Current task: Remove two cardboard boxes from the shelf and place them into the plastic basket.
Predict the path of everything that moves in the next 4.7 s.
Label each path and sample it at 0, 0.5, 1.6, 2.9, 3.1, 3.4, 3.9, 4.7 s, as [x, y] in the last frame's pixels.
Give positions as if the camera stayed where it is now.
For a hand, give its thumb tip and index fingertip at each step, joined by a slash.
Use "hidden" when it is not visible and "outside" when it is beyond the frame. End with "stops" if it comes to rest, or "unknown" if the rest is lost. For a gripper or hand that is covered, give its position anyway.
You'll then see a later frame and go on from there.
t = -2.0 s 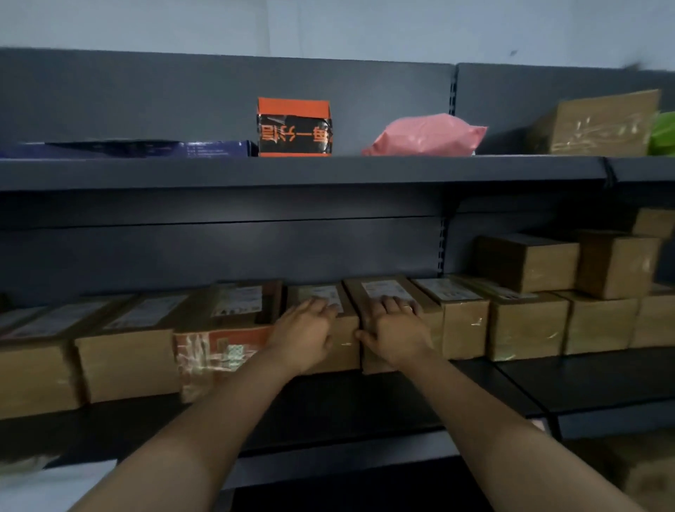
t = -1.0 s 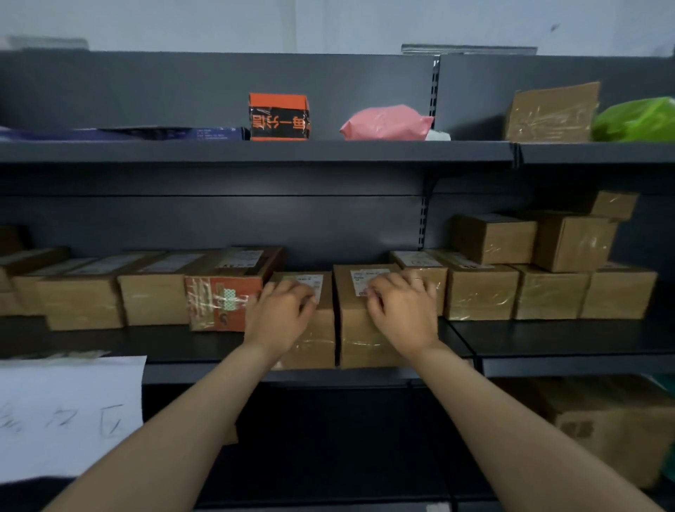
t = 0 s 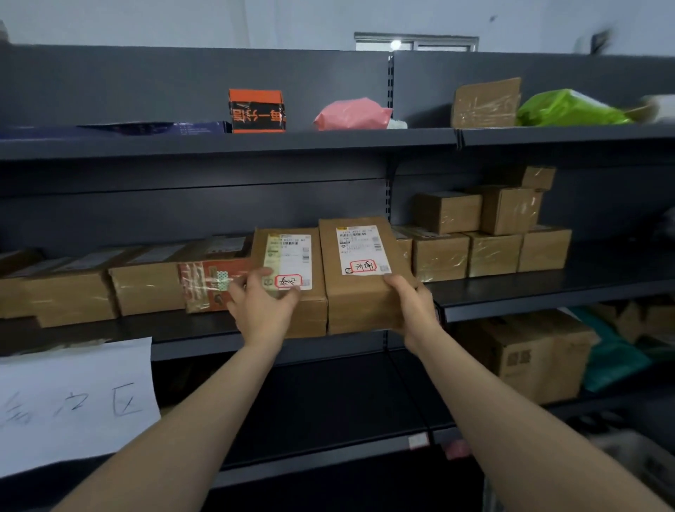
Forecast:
small brown cardboard box: [290, 280] [474, 365] outside outside outside stops
large brown cardboard box: [362, 272] [576, 390] outside outside outside outside hidden outside
left hand: [296, 285]/[270, 269] [480, 385]/[461, 353] outside outside outside outside unknown
right hand: [385, 275]/[399, 278] [647, 422]/[647, 425] outside outside outside unknown

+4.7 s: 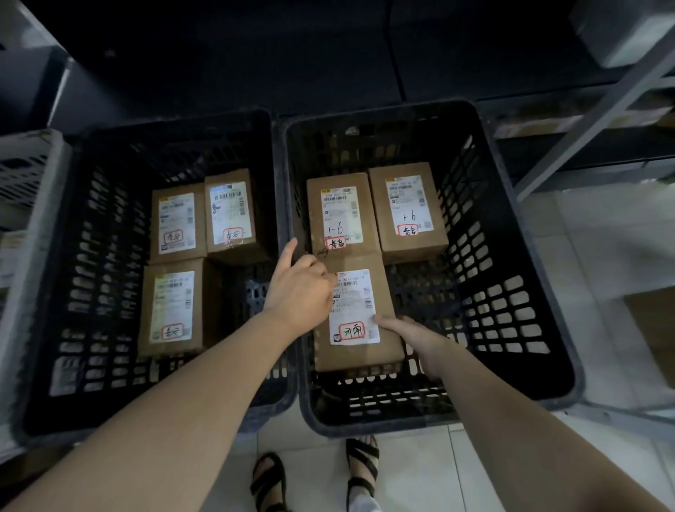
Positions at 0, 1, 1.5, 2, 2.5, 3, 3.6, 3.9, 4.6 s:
large brown cardboard box: [355, 311] outside outside outside outside stops
left hand: [335, 288]/[333, 284] outside outside outside/[2, 348] outside unknown
right hand: [371, 316]/[386, 323] [115, 164]/[118, 183] outside outside/[14, 332] outside unknown

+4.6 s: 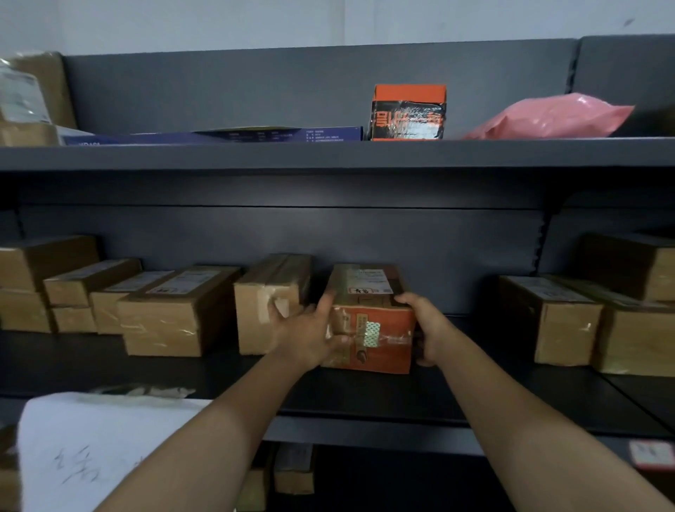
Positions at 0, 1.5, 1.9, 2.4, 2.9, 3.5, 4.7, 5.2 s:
orange and brown taped box: [369, 319] outside hidden hidden hidden hidden hidden hidden
medium brown cardboard box: [271, 302] [468, 346] outside hidden outside hidden hidden hidden
left hand: [351, 331]/[333, 284] [444, 302]/[413, 294] outside unknown
right hand: [394, 301]/[394, 320] outside unknown

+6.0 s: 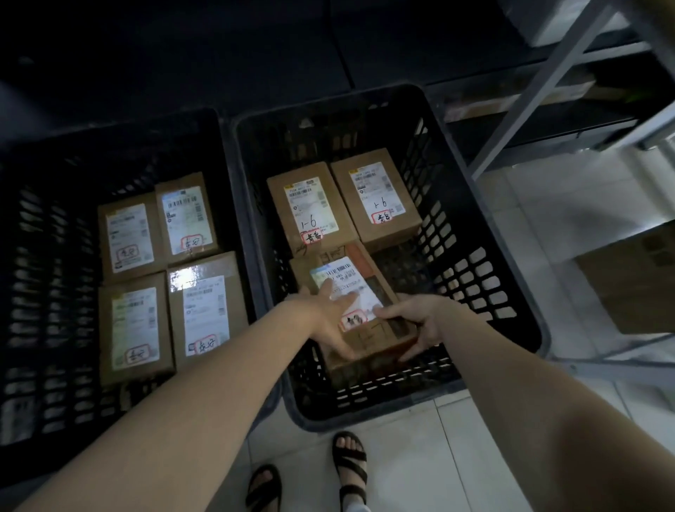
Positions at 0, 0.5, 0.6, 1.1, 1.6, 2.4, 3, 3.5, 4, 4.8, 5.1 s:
orange and brown taped box: [351, 306] [336, 313] [340, 311] [348, 294] stops
left hand: [355, 357]/[355, 289] [327, 330]/[339, 301] [328, 318]/[336, 298] outside unknown
right hand: [372, 325]/[374, 319] [360, 322]/[367, 309] [359, 304]/[367, 290] outside unknown

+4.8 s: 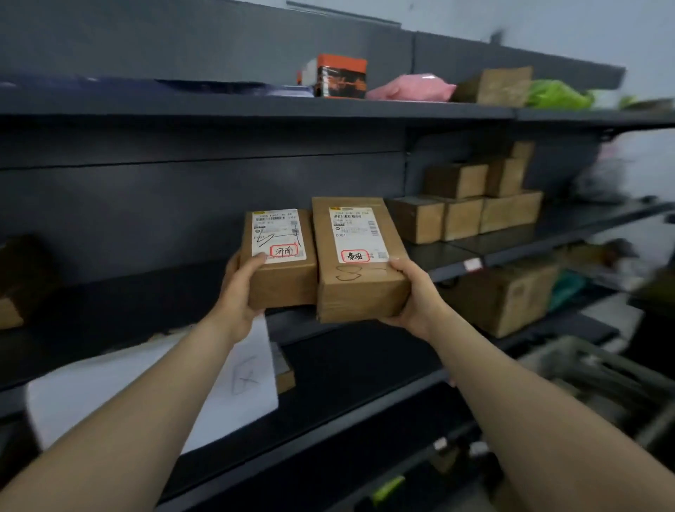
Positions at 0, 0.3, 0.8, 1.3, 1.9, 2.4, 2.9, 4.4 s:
large brown box with pen mark: [358, 258] [593, 333] outside outside outside outside outside outside
small brown box with scribbled label: [278, 257] [496, 305] outside outside outside outside [618, 383] [583, 370]
left hand: [268, 254]/[254, 247] [478, 298]/[457, 285] outside outside outside outside [607, 378]/[594, 379] [563, 383]/[562, 380]
right hand: [386, 260]/[382, 265] [645, 341]/[628, 352] outside outside outside outside outside [593, 405]/[593, 404]

